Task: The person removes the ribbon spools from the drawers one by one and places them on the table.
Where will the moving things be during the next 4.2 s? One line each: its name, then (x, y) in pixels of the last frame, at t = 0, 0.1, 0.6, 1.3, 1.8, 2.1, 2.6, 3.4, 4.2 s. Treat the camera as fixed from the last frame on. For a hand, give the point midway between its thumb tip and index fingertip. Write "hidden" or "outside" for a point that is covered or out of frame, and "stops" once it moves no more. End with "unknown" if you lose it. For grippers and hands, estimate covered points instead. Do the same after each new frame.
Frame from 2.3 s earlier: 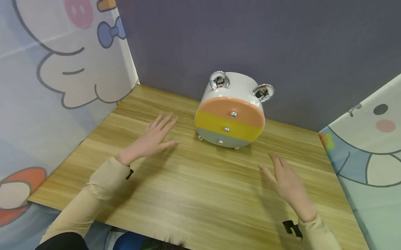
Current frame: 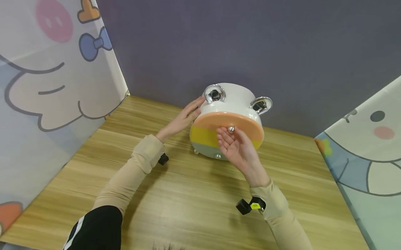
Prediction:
orange drawer with silver knob: (230, 125) (230, 125) (230, 126) (229, 130) (230, 134) (230, 136) (230, 140) (230, 146) (231, 151)
right hand: (229, 127) (230, 127) (231, 128) (231, 134) (231, 138) (230, 142) (231, 146) (230, 154) (230, 160)

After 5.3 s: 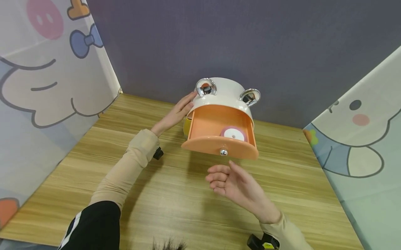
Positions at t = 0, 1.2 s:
right hand: (220, 168) (235, 134)

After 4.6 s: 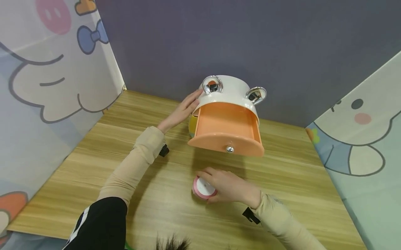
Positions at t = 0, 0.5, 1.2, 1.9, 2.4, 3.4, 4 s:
orange drawer with silver knob: (227, 142) (227, 142) (227, 142) (227, 142) (227, 142) (227, 140) (227, 127)
pink ribbon spool: (205, 187) (180, 188) (176, 188) (179, 185) stops
right hand: (201, 193) (175, 194) (170, 192) (180, 186) (209, 171) (229, 150) (228, 133)

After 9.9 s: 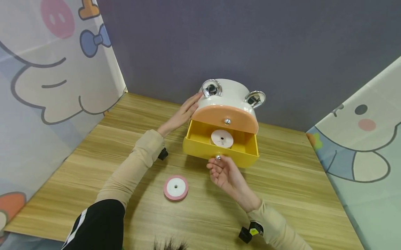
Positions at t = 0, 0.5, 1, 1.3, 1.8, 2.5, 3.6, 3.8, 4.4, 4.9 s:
yellow drawer with silver knob: (219, 153) (219, 156) (219, 161) (219, 162) (219, 166) stops
cream-white ribbon spool: (222, 139) (222, 139) (222, 139) (222, 139) (222, 139) (222, 139) (222, 139) (222, 139) (222, 139) (216, 155)
right hand: (216, 160) (215, 164) (215, 169) (216, 172) (215, 176) (215, 177) (232, 154) (226, 153) (217, 156) (214, 157)

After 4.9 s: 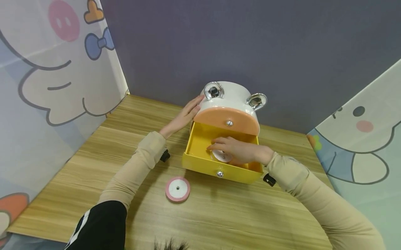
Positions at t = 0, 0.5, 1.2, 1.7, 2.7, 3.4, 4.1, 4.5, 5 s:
cream-white ribbon spool: (223, 153) (227, 152) (267, 144) (290, 172) (239, 205) (216, 193) (212, 190) stops
right hand: (217, 158) (223, 157) (262, 149) (285, 178) (232, 215) (209, 201) (206, 197) (205, 198) (207, 205)

